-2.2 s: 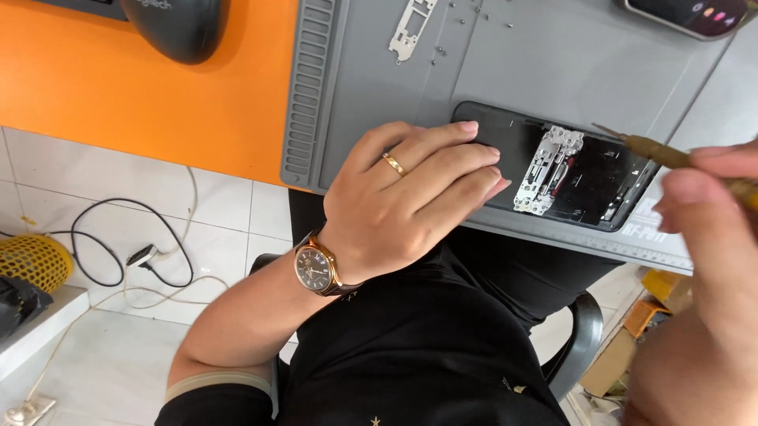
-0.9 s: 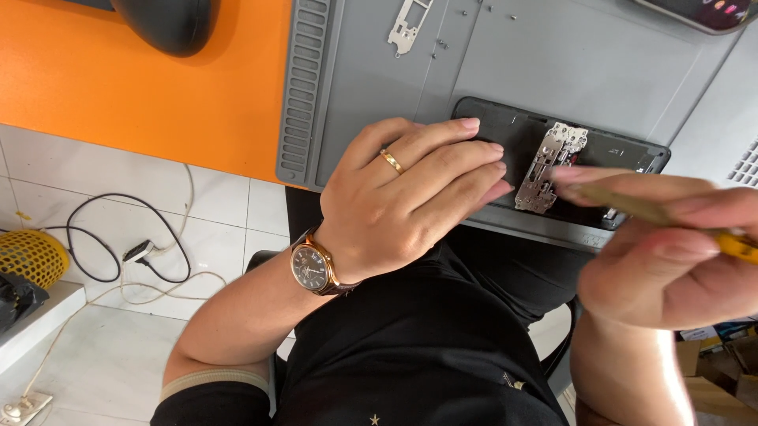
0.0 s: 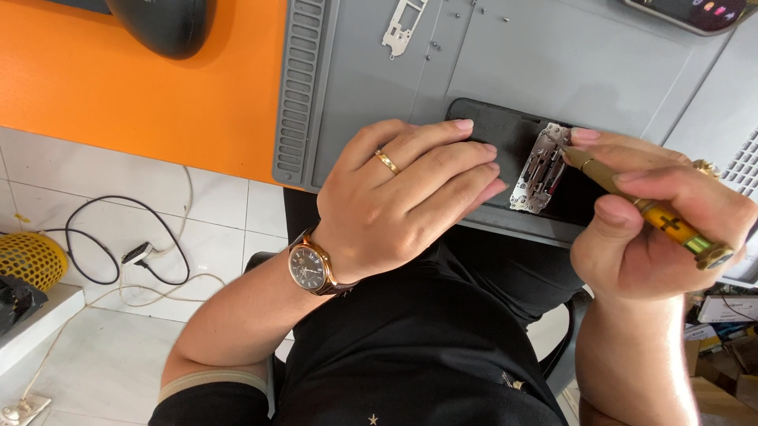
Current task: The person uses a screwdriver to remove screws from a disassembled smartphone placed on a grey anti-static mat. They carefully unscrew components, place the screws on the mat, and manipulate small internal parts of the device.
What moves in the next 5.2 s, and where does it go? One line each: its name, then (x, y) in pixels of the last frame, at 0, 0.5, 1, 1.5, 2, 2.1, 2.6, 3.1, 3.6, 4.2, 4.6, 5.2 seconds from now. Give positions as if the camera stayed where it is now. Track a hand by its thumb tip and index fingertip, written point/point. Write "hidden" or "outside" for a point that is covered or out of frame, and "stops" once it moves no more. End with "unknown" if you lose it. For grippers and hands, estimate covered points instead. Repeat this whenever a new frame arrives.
yellow and brass precision screwdriver: (640, 204) (596, 142) (634, 185) (677, 232) (724, 284) (728, 271) (735, 228) (713, 227) outside outside outside (724, 97)
small silver metal cover plate: (403, 25) (403, 25) (403, 25) (403, 25) (403, 25) (403, 25) (403, 25) (403, 25) (403, 25) (403, 25) (454, 69) (526, 131)
left hand: (502, 169)/(487, 170) (500, 167)/(482, 171) (508, 171)/(484, 170) (509, 215)/(500, 201) (494, 220)/(507, 202) (490, 201)/(500, 187) (524, 181)/(529, 162) (517, 183)/(524, 161) (505, 197)/(511, 165) unknown
right hand: (611, 196)/(643, 180) (591, 164)/(628, 140) (575, 117)/(689, 176) (584, 109)/(661, 108) (686, 280)/(699, 261) (706, 267)/(711, 250) (729, 231)/(727, 215) (701, 209)/(731, 217) outside outside outside (677, 116)/(675, 94)

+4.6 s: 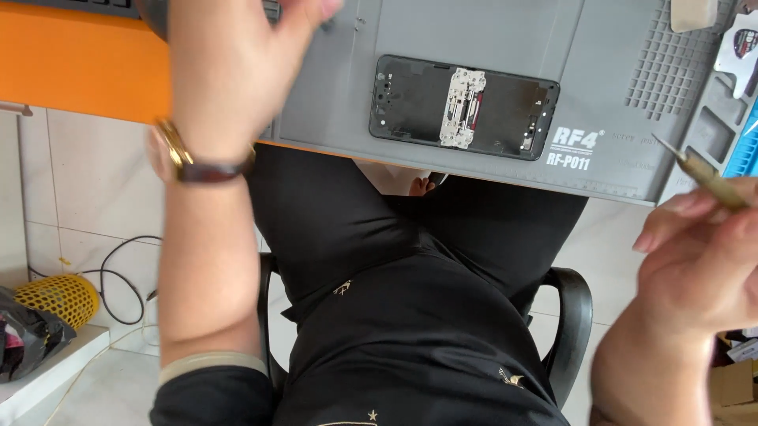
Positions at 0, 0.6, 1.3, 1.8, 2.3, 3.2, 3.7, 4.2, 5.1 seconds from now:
yellow and brass precision screwdriver: (717, 186) (591, 42) (542, 55) (538, 43) (541, 46) (540, 48) (539, 45) (537, 44) (539, 39)
small silver metal cover plate: (373, 25) (439, 71) (427, 65) stops
left hand: (346, 8)/(327, 11) (430, 72)/(433, 69) (421, 60)/(426, 61) stops
right hand: (750, 216)/(702, 198) (562, 64)/(557, 48) (513, 70)/(519, 55) (507, 52)/(519, 52) (510, 53)/(520, 50) (508, 57)/(521, 54) (508, 55)/(520, 53) (505, 54)/(519, 52) (506, 46)/(520, 46)

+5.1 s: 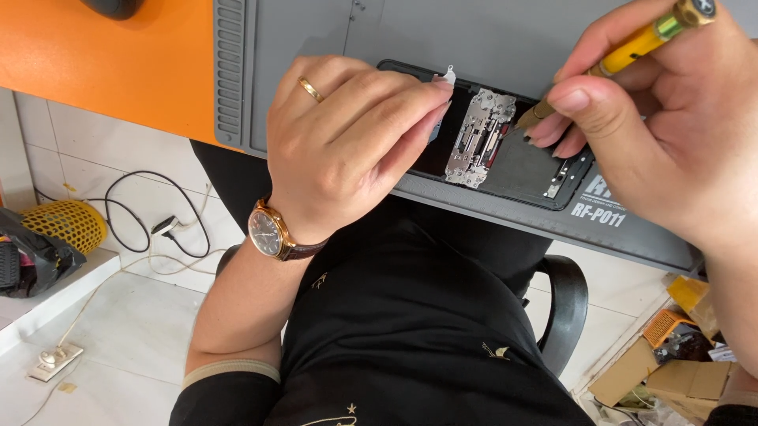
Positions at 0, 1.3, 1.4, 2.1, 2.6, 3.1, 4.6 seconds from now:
yellow and brass precision screwdriver: (609, 67) (648, 49) (653, 46) (667, 37) (674, 47) (659, 62) (641, 75)
small silver metal cover plate: (441, 103) (491, 131) stops
left hand: (439, 86)/(441, 92) (504, 129)/(505, 124) (505, 136)/(501, 133) (495, 138)/(492, 129) (482, 128)/(496, 97) (482, 197)/(489, 147) (500, 224)/(497, 153)
right hand: (559, 70)/(579, 69) (637, 37)/(645, 34) (637, 33)/(644, 34) (628, 36)/(624, 46) (614, 43)/(616, 65) (606, 63)/(615, 63) (587, 81)/(607, 62)

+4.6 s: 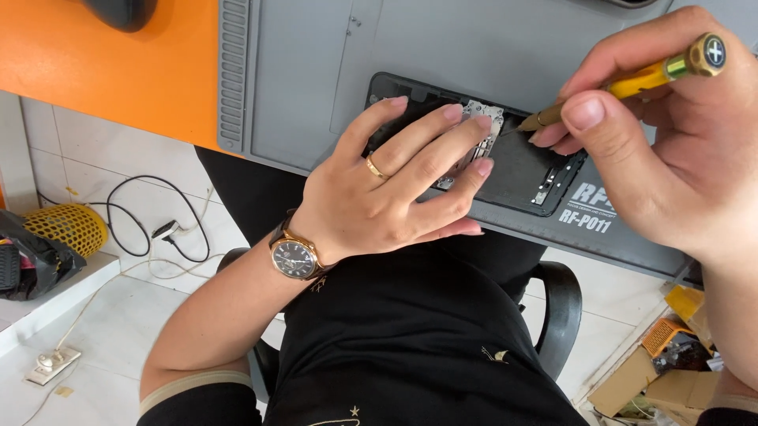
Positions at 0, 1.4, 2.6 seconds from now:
yellow and brass precision screwdriver: (618, 90) (544, 65) (625, 44)
left hand: (489, 230)/(485, 162) (476, 223)/(473, 171) (479, 233)/(483, 168)
right hand: (568, 95)/(587, 77) (500, 55)/(523, 32) (608, 10)/(621, 24)

